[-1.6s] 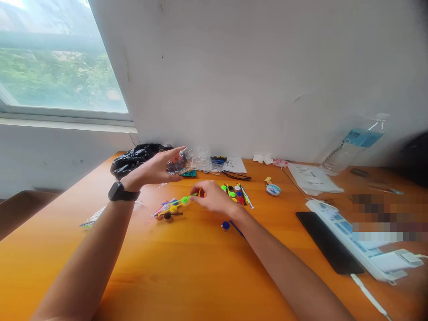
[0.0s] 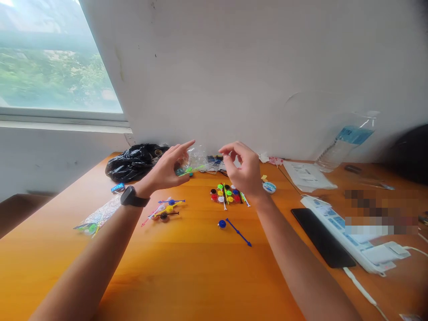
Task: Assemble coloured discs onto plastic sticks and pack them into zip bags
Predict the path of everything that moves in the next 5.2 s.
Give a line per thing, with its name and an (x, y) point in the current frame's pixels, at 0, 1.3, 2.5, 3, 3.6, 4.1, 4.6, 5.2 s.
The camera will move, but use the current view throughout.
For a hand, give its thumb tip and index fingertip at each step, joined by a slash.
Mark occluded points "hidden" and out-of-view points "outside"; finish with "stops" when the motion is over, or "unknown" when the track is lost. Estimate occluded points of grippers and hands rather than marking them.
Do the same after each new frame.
clear zip bag: (195, 160) (186, 154) (191, 153) (187, 153) (189, 155) (207, 171) (215, 180) (207, 164)
green stick with green disc: (188, 170) (175, 165) (179, 166) hidden hidden hidden hidden hidden
blue stick with blue disc: (171, 202) (211, 158) (183, 164) (179, 163) (179, 164) (194, 181) (209, 190) (206, 183)
yellow stick with yellow disc: (169, 209) (169, 209) (169, 209) (168, 211) (186, 183) (207, 167) (213, 184) (198, 170)
left hand: (191, 173)/(196, 142) (184, 167)/(186, 138) (187, 167)/(187, 136) (185, 165)/(185, 137) (185, 167)/(186, 139) (199, 181)/(207, 151) (223, 196)/(218, 154) (209, 190)/(212, 181)
right hand: (227, 156)/(219, 156) (229, 151)/(226, 151) (203, 175)/(203, 181) (174, 216)/(180, 219) (198, 173)/(206, 183) (218, 160)/(220, 167) (222, 173)/(216, 169) (242, 141)/(240, 138)

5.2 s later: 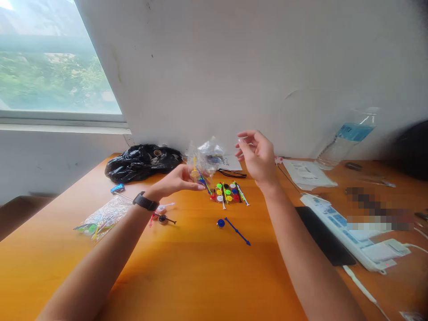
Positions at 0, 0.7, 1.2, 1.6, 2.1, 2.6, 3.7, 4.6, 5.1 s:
clear zip bag: (205, 163) (185, 152) (198, 166) (199, 169) (201, 174) (202, 176) (185, 156) (198, 172) (186, 158)
blue stick with blue disc: (203, 182) (181, 161) (193, 176) (196, 179) (198, 182) (199, 185) (177, 165) (195, 182) (178, 167)
yellow stick with yellow disc: (195, 169) (172, 156) (187, 171) (191, 175) (193, 178) (193, 180) (172, 161) (190, 177) (172, 162)
black stick with black disc: (163, 218) (163, 209) (213, 157) (218, 155) (205, 176) (203, 188) (181, 168) (197, 185) (181, 170)
white stick with white disc: (161, 209) (161, 209) (161, 209) (161, 209) (161, 209) (161, 209) (180, 189) (204, 172) (186, 160)
left hand: (207, 189)/(210, 181) (187, 167)/(187, 158) (197, 188)/(199, 179) (200, 193)/(199, 188) (203, 195)/(206, 185) (202, 198)/(208, 187) (184, 176)/(185, 166) (197, 194)/(200, 186) (182, 176)/(187, 165)
right hand: (239, 140)/(237, 137) (177, 208)/(179, 213) (226, 149)/(227, 157) (233, 146)/(233, 152) (214, 165)/(215, 171) (227, 163)/(219, 168) (191, 183)/(184, 187) (214, 166)/(207, 167) (221, 154)/(213, 156)

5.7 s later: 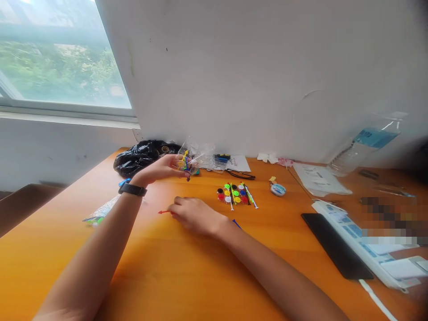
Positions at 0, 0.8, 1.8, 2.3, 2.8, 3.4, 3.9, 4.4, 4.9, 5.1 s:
clear zip bag: (196, 158) (210, 171) (220, 178) (218, 183) (211, 175) (213, 176) (214, 175) (213, 172) (213, 169) (212, 173)
blue stick with blue disc: (188, 165) (205, 179) hidden hidden (209, 186) (215, 186) (215, 185) (213, 184) (214, 179) (213, 183)
yellow stick with yellow disc: (183, 160) (201, 175) (209, 184) hidden hidden (204, 184) (204, 184) (203, 180) (204, 176) (201, 180)
black stick with black disc: (192, 170) (209, 184) hidden hidden (217, 186) (222, 182) stops
white stick with white disc: (197, 160) (217, 176) (227, 179) hidden hidden (224, 172) (224, 173) (223, 172) (223, 169) (221, 173)
red stick with red disc: (169, 211) (228, 164) (221, 181) (218, 187) (214, 176) stops
left hand: (192, 178)/(194, 168) (209, 194)/(210, 185) (217, 201)/(226, 185) (213, 201)/(227, 170) (213, 162)/(214, 162) (209, 158)/(206, 150) (206, 157)/(206, 156) (209, 154)/(204, 152) (208, 156)/(205, 155) (207, 155)/(207, 155)
right hand: (173, 214)/(171, 214) (234, 163)/(230, 164) (234, 162)/(228, 160) (225, 167)/(219, 167) (221, 167)/(219, 155) (227, 159)/(227, 160) (232, 155)/(231, 156) stops

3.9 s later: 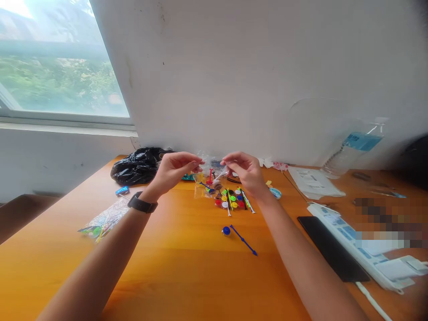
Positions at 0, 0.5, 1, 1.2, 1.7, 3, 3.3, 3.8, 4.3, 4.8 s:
clear zip bag: (209, 181) (208, 178) (208, 175) (208, 179) (208, 181) (206, 179) (207, 183) (201, 205) (175, 213) (174, 215)
blue stick with blue disc: (210, 191) (208, 190) (209, 184) (208, 189) hidden (205, 189) (203, 200) (200, 216) hidden hidden
black stick with black disc: (217, 187) (216, 186) (216, 182) (215, 185) hidden (215, 187) (212, 197) (209, 213) hidden hidden
white stick with white disc: (218, 178) (217, 178) (217, 175) (215, 179) hidden (215, 179) (213, 188) (210, 202) hidden hidden
red stick with red disc: (210, 180) (209, 179) (208, 177) (208, 179) (210, 184) (206, 180) (210, 184) (200, 203) hidden hidden
left hand: (201, 163)/(201, 162) (204, 161)/(200, 158) (202, 163)/(201, 162) (202, 162)/(202, 161) (213, 171)/(210, 167) (203, 163)/(202, 163) (212, 170)/(211, 163) (202, 182)/(197, 186) unknown
right hand: (226, 161)/(225, 162) (227, 163)/(224, 165) (225, 162)/(223, 163) (227, 161)/(224, 163) (213, 172)/(214, 175) (228, 164)/(221, 165) (216, 169)/(214, 170) (212, 189)/(212, 193) (192, 206)/(192, 212) (201, 195)/(203, 195)

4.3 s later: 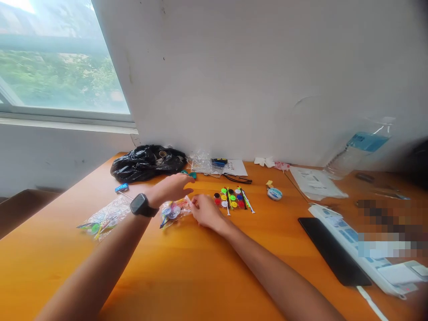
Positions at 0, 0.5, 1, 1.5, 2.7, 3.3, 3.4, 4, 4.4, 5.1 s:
clear zip bag: (173, 212) (172, 214) (130, 224) stops
blue plastic stick: (241, 241) (241, 241) (241, 240) (239, 239) (219, 209) (220, 217) (219, 217) (221, 220) (223, 222) (218, 223)
blue disc: (224, 232) (224, 232) (224, 232) (224, 232) (224, 232) (224, 232) (224, 232) (223, 225) (223, 223) (219, 222)
right hand: (191, 205)/(191, 211) (199, 195)/(202, 194) (241, 243)/(249, 246) (242, 239)/(244, 242) (225, 213)/(219, 211) (223, 216)/(224, 218) (222, 217)/(224, 220) (223, 220)/(226, 223) (222, 220)/(226, 223) (236, 207)/(235, 219)

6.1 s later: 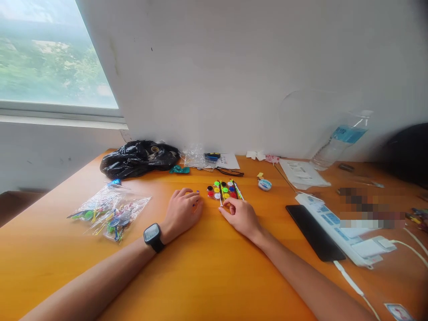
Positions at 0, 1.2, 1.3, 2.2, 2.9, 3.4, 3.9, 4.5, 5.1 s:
blue plastic stick: (194, 193) (179, 195) stops
white plastic stick: (221, 195) (223, 192) (223, 190) (222, 192) (210, 198) (209, 203) (211, 209) stops
white disc: (217, 195) (218, 198) (218, 198) (216, 202) (216, 202) (216, 202) (216, 202) (211, 211) (212, 211)
left hand: (201, 202)/(203, 204) (217, 223)/(226, 201) (215, 215)/(221, 196) (199, 201)/(200, 201) (201, 211)/(198, 213) (196, 212)/(203, 195) (205, 209)/(206, 213) (209, 214)/(211, 216) (212, 215)/(208, 220)
right hand: (221, 207)/(224, 209) (228, 198)/(228, 206) (230, 197)/(230, 203) (226, 200)/(224, 197) (218, 207)/(210, 207) (218, 207)/(214, 210) (217, 207)/(217, 210) (216, 210)/(216, 215) (215, 211)/(216, 215)

